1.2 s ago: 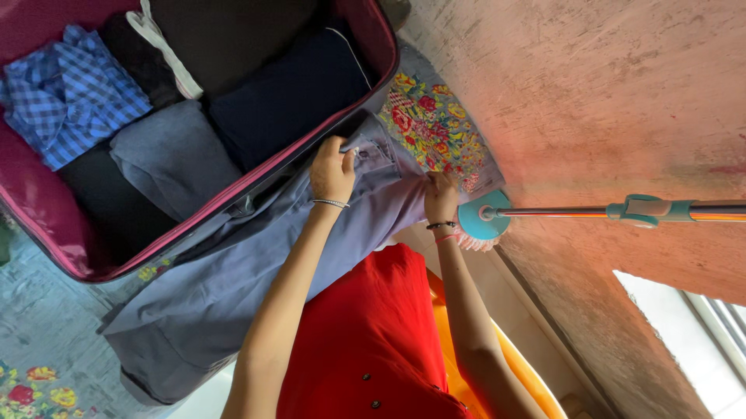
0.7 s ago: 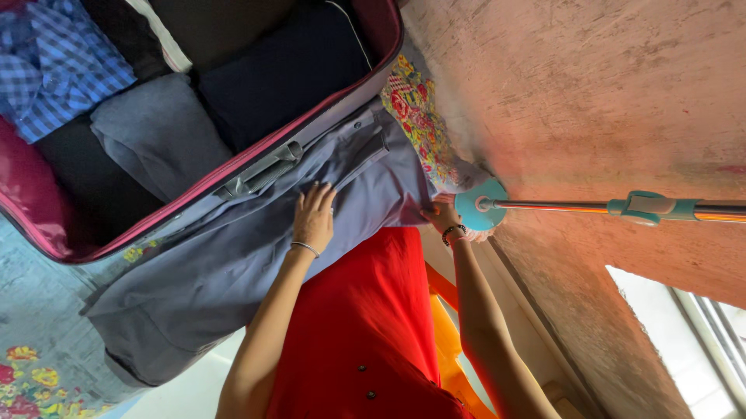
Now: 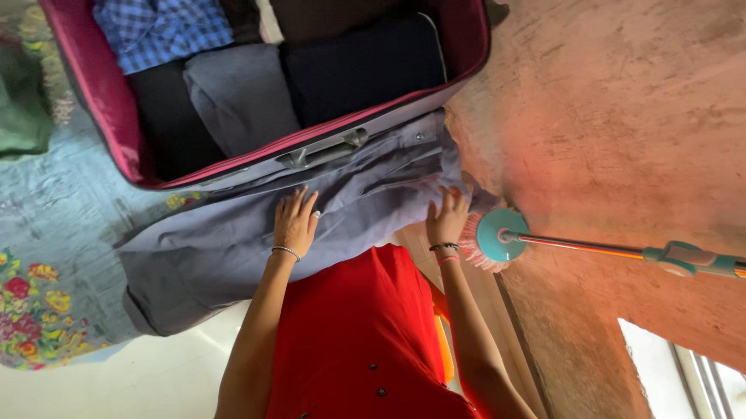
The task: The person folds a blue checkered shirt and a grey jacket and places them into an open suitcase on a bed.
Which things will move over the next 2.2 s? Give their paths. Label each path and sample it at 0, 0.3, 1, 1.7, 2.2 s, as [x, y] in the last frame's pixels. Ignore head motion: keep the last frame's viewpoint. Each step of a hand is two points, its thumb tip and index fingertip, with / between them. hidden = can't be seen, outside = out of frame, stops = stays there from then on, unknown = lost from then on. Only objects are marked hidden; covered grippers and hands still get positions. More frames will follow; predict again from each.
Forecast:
lavender-grey trousers: [321, 219] [300, 229] [270, 232] [254, 239] [256, 239]
left hand: [316, 214]/[313, 191] [249, 231]/[235, 211] [142, 306]/[103, 315] [106, 298]/[82, 294] [170, 257]/[172, 251]
right hand: [433, 203]/[441, 188] [376, 196]/[375, 171] [286, 273]/[275, 250] [265, 296]/[252, 272] [264, 259]/[263, 241]

